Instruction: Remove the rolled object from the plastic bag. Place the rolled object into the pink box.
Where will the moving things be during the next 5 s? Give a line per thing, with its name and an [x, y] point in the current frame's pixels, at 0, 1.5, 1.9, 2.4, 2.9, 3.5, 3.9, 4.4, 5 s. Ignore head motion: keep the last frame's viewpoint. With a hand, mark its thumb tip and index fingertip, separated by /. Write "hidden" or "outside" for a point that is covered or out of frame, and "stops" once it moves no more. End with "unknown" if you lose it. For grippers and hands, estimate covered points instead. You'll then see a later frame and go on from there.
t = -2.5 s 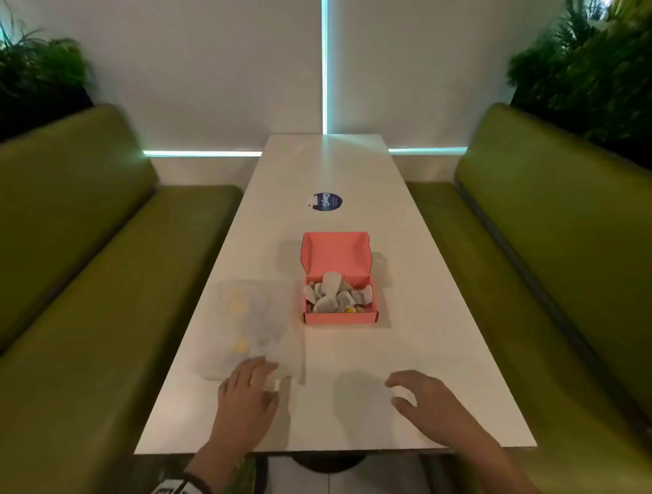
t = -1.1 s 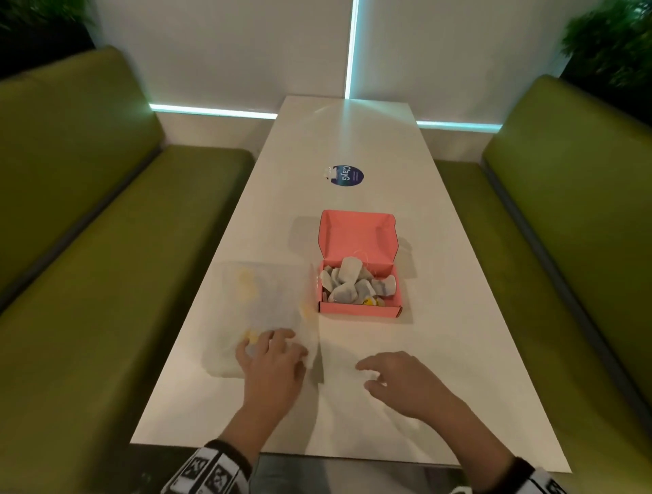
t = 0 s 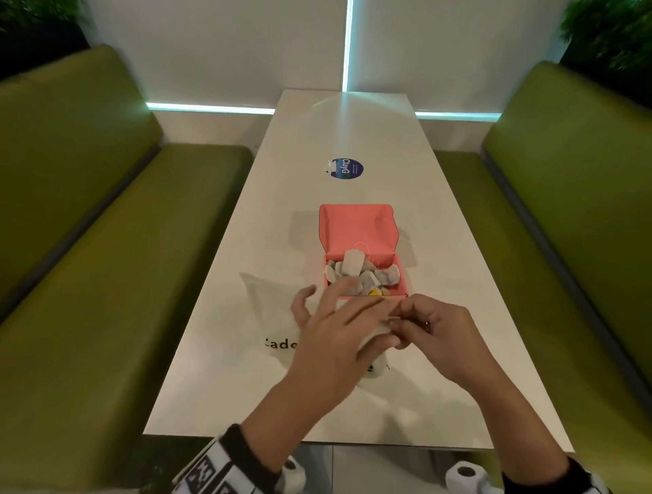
translucent plastic bag: [301, 326] [358, 351] [359, 367] [355, 362] [329, 347] [327, 346] [269, 300] [265, 290] [266, 290]
bunch of rolled tea bags with yellow tags: hidden [355, 348] [350, 378] [368, 368] [338, 347] [331, 358] [427, 255] [434, 201] [341, 265]
left hand: [397, 328]/[392, 302] [333, 361]/[341, 307] [352, 409]/[353, 320] [355, 378]/[334, 303] [317, 371]/[322, 302] [303, 373]/[305, 302] [254, 317]/[245, 261] [307, 308]/[305, 287] [292, 243]/[332, 231]
right hand: [390, 324]/[390, 323] [422, 319]/[409, 298] [358, 387]/[355, 353] [363, 347]/[348, 340] [335, 333]/[326, 331] [330, 340]/[321, 336] [436, 252]/[436, 245] [445, 197]/[440, 190] [340, 255]/[339, 249]

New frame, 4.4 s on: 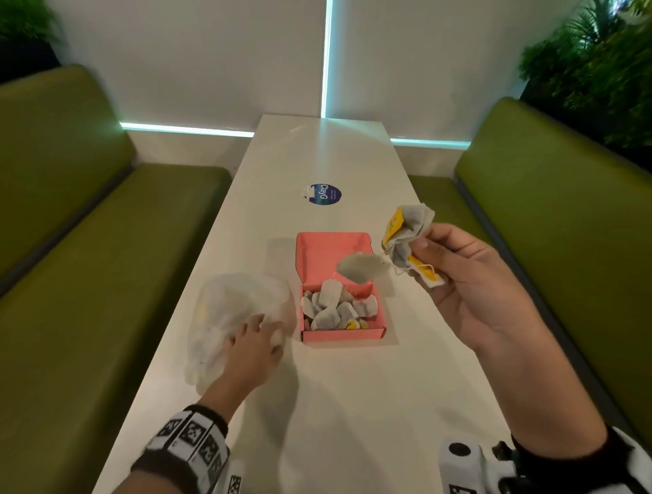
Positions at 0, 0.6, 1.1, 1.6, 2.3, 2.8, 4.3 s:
pink cardboard box: [337, 288] [337, 288] [338, 287] [347, 351] [345, 360] [345, 360] [356, 362]
bunch of rolled tea bags with yellow tags: [407, 244] [316, 302] [276, 327] [286, 375] [294, 402] [296, 404] [286, 384]
pile of tea bags: [338, 308] [338, 308] [338, 308] [338, 308] [361, 398] [367, 389] [372, 410]
left hand: [282, 344]/[280, 320] [263, 281]/[307, 267] [275, 336]/[292, 313] [312, 371]/[300, 380] [313, 398]/[299, 375] [306, 403]/[299, 380] [312, 372]/[308, 383]
right hand: [418, 243]/[412, 236] [315, 293]/[313, 287] [346, 330]/[339, 323] [353, 416]/[345, 416] [350, 393]/[343, 373] [342, 391]/[333, 386] [351, 398]/[349, 394]

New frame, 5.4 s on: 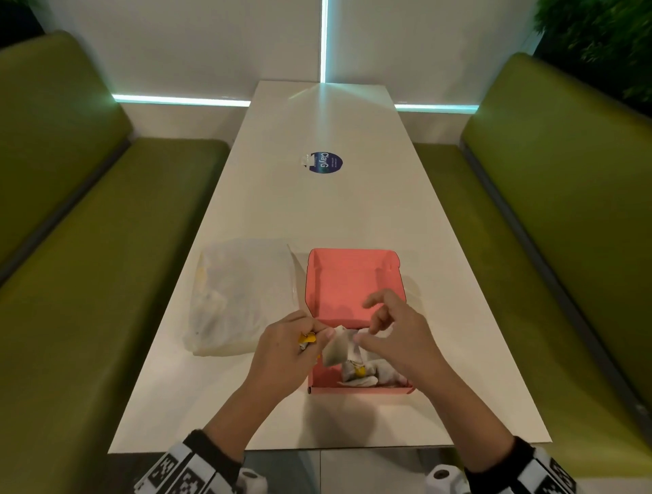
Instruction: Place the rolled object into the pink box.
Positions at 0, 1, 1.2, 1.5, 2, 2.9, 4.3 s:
bunch of rolled tea bags with yellow tags: [307, 340] [305, 333] [305, 333] [304, 334] [311, 333] [314, 328] [292, 357]
pile of tea bags: [374, 367] [368, 352] [368, 353] [368, 352] [366, 368] stops
white tea bag: [336, 346] [329, 333] [327, 327] [332, 327] [342, 333] [344, 334] [324, 326]
left hand: [335, 328]/[330, 341] [322, 319]/[322, 330] [325, 319]/[323, 329] [330, 319]/[324, 331] [337, 321]/[340, 314] [342, 323]/[343, 330] [318, 347]/[295, 309]
right hand: [355, 333]/[359, 302] [345, 359]/[329, 338] [343, 353]/[326, 315] [349, 352]/[342, 343] [351, 325]/[353, 325] [347, 335]/[356, 342] [334, 317]/[324, 317]

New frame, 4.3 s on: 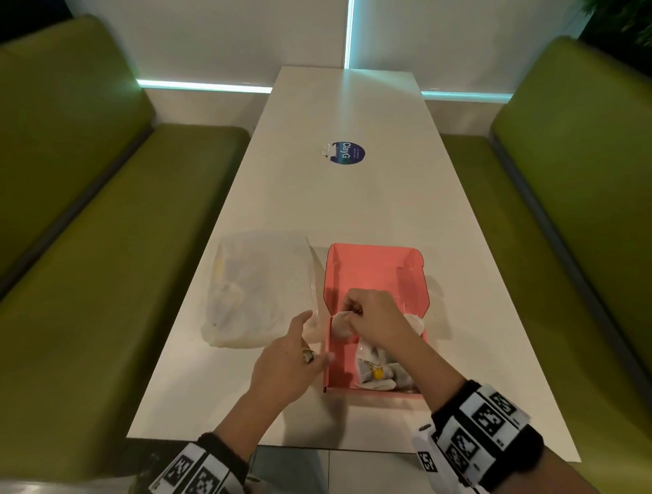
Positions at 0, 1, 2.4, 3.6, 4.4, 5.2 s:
bunch of rolled tea bags with yellow tags: [308, 354] [322, 357] [328, 343] [319, 325] [321, 332] [319, 350]
white tea bag: hidden hidden [387, 328] [344, 311] [341, 312] [356, 313]
left hand: [335, 346]/[312, 305] [336, 351]/[346, 349] [355, 334]/[358, 317] [338, 303]/[342, 313] [330, 301]/[333, 306] [334, 310]/[348, 311]
right hand: [353, 315]/[342, 315] [365, 348]/[364, 351] [390, 312]/[393, 317] [356, 359]/[352, 365] [396, 312]/[394, 273] [375, 306]/[369, 306]

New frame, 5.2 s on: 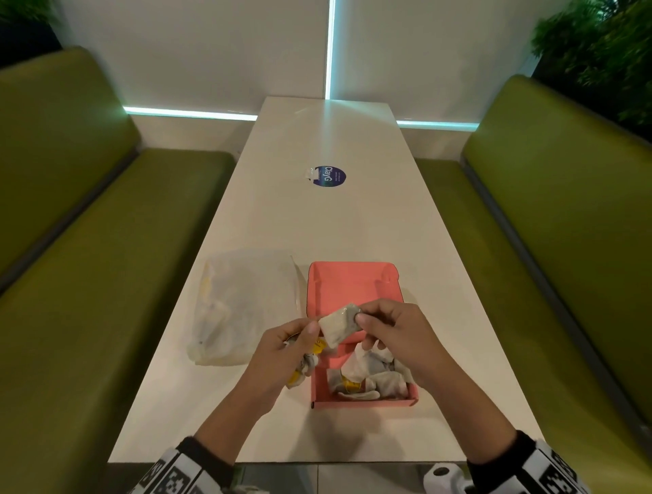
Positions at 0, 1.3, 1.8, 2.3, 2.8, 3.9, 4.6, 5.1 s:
bunch of rolled tea bags with yellow tags: [305, 361] [292, 338] [294, 354] [297, 367] [294, 367] [316, 366] [303, 352] [321, 357]
white tea bag: [339, 324] [360, 298] [331, 341] [325, 348] [325, 343] hidden [325, 339] [325, 339]
tea bag with yellow tag: [346, 383] [346, 383] [346, 383] [346, 383] [346, 383] [341, 336] [361, 331] [349, 352]
left hand: [318, 321]/[332, 323] [312, 330]/[317, 333] [315, 350]/[315, 337] [319, 368]/[308, 331] [320, 367]/[306, 330] [339, 337]/[334, 362] [326, 339]/[334, 329] [344, 352]/[342, 351]
right hand: [357, 317]/[351, 316] [354, 305]/[357, 311] [340, 326]/[339, 328] [327, 336]/[328, 334] [333, 330]/[332, 325] [340, 368]/[335, 361] [365, 334]/[362, 337] [348, 345]/[346, 341]

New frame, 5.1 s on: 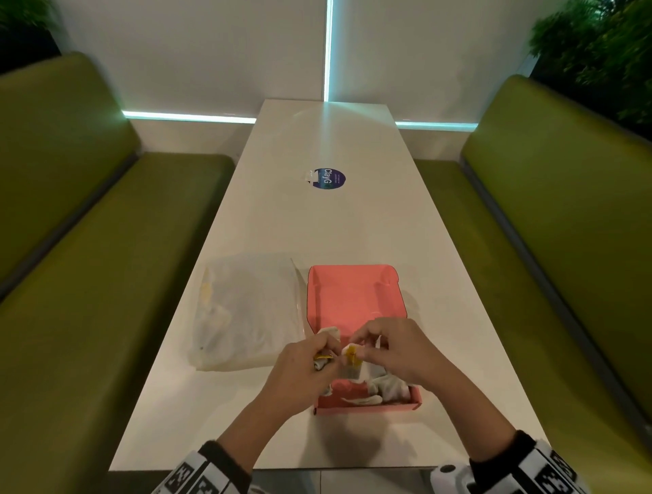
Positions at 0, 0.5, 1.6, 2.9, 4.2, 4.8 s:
bunch of rolled tea bags with yellow tags: [323, 362] [298, 359] [304, 379] [291, 357] [305, 343] [313, 351]
tea bag with yellow tag: [350, 356] [347, 357] [327, 354] [327, 357] [327, 357] hidden
white tea bag: hidden hidden hidden [356, 365] [334, 332] [343, 354]
left hand: [346, 356]/[344, 356] [316, 348]/[310, 332] [321, 376]/[307, 341] [320, 340]/[305, 366] [324, 318]/[327, 326] [335, 329]/[338, 339]
right hand: [350, 350]/[348, 345] [350, 349]/[352, 353] [331, 365]/[325, 370] [369, 354]/[365, 356] [330, 389]/[325, 400] [339, 364]/[333, 374]

